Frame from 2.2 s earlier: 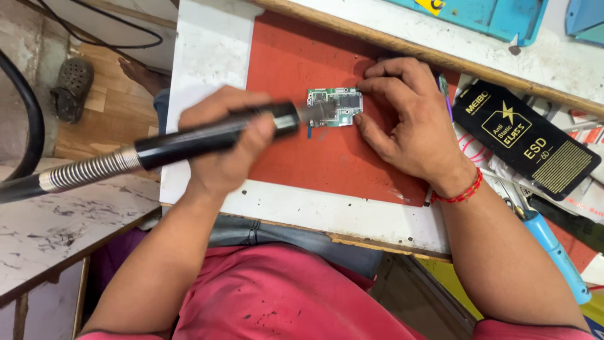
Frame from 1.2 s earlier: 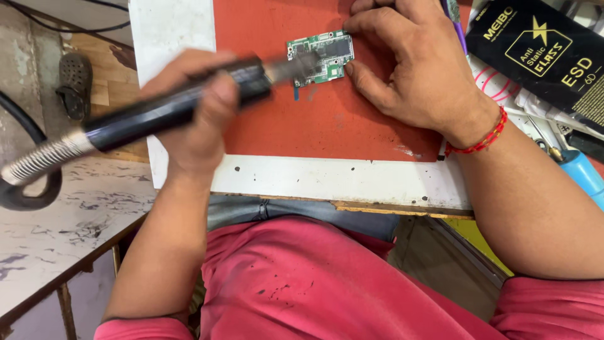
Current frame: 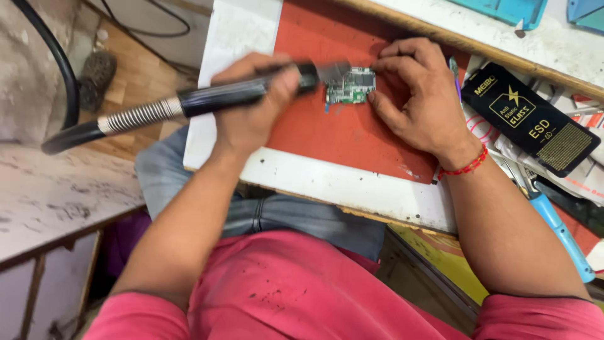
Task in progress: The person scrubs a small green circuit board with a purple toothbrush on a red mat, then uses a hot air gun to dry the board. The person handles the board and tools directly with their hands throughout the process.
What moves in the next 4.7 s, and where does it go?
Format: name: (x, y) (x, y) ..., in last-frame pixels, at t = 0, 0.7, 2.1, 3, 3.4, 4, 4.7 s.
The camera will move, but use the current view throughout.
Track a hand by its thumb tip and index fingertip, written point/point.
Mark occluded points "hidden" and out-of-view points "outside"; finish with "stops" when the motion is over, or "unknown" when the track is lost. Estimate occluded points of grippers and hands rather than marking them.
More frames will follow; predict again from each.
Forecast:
black hot air gun: (245, 92) (253, 93) (256, 99) (249, 93) (249, 99) (258, 105) (257, 97)
left hand: (296, 84)/(291, 70) (301, 88)/(299, 77) (300, 93)/(293, 75) (296, 86)/(291, 75) (294, 89)/(291, 76) (300, 92)/(296, 76) (303, 95)/(297, 80)

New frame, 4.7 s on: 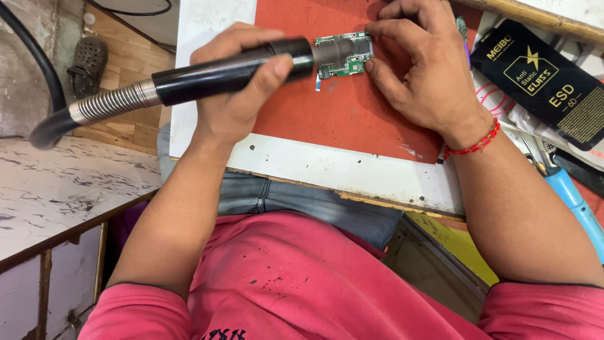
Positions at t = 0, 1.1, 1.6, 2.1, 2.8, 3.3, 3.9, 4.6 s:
black hot air gun: (234, 73) (226, 70) (235, 85) (234, 73) (223, 69) (235, 86) (229, 82) (214, 73)
left hand: (287, 68)/(280, 49) (279, 65)/(274, 47) (279, 62)/(270, 41) (287, 68)/(277, 44) (279, 61)/(271, 45) (279, 63)/(273, 45) (276, 57)/(272, 45) (256, 52)/(259, 47)

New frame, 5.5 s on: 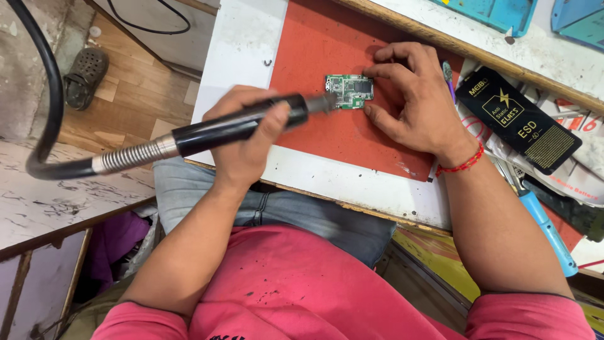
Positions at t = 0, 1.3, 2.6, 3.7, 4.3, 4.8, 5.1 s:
black hot air gun: (240, 126) (246, 124) (253, 117) (256, 123) (258, 129) (253, 126) (242, 115)
left hand: (284, 110)/(274, 96) (292, 111)/(276, 89) (300, 119)/(284, 97) (306, 121)/(288, 95) (302, 118)/(286, 95) (301, 121)/(286, 98) (295, 114)/(279, 95)

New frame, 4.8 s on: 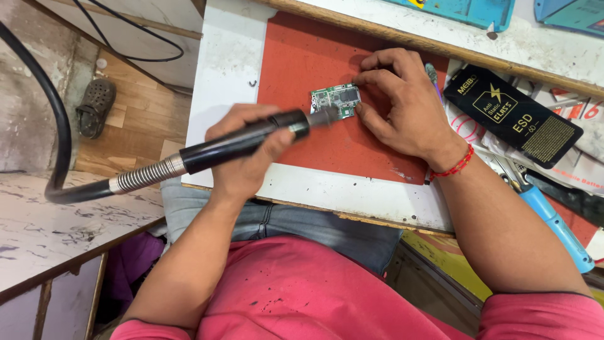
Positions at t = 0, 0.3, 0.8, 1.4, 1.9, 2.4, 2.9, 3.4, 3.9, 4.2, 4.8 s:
black hot air gun: (243, 142) (232, 132) (240, 135) (242, 138) (240, 130) (239, 126) (238, 137) (247, 144) (240, 142) (275, 148) outside
left hand: (289, 133)/(274, 111) (283, 126)/(267, 109) (286, 128)/(269, 109) (290, 131)/(273, 108) (286, 125)/(273, 106) (286, 121)/(272, 104) (280, 124)/(266, 106) (287, 128)/(271, 108) (286, 130)/(268, 109) (279, 165)/(269, 118) outside
right hand: (362, 107)/(361, 80) (362, 107)/(362, 79) (360, 107)/(361, 79) (363, 107)/(363, 80) (370, 241)/(365, 224) (403, 233)/(386, 215) (361, 111)/(353, 78) (363, 105)/(358, 79) (353, 112)/(351, 73) (327, 152)/(313, 104) (349, 114)/(388, 49)

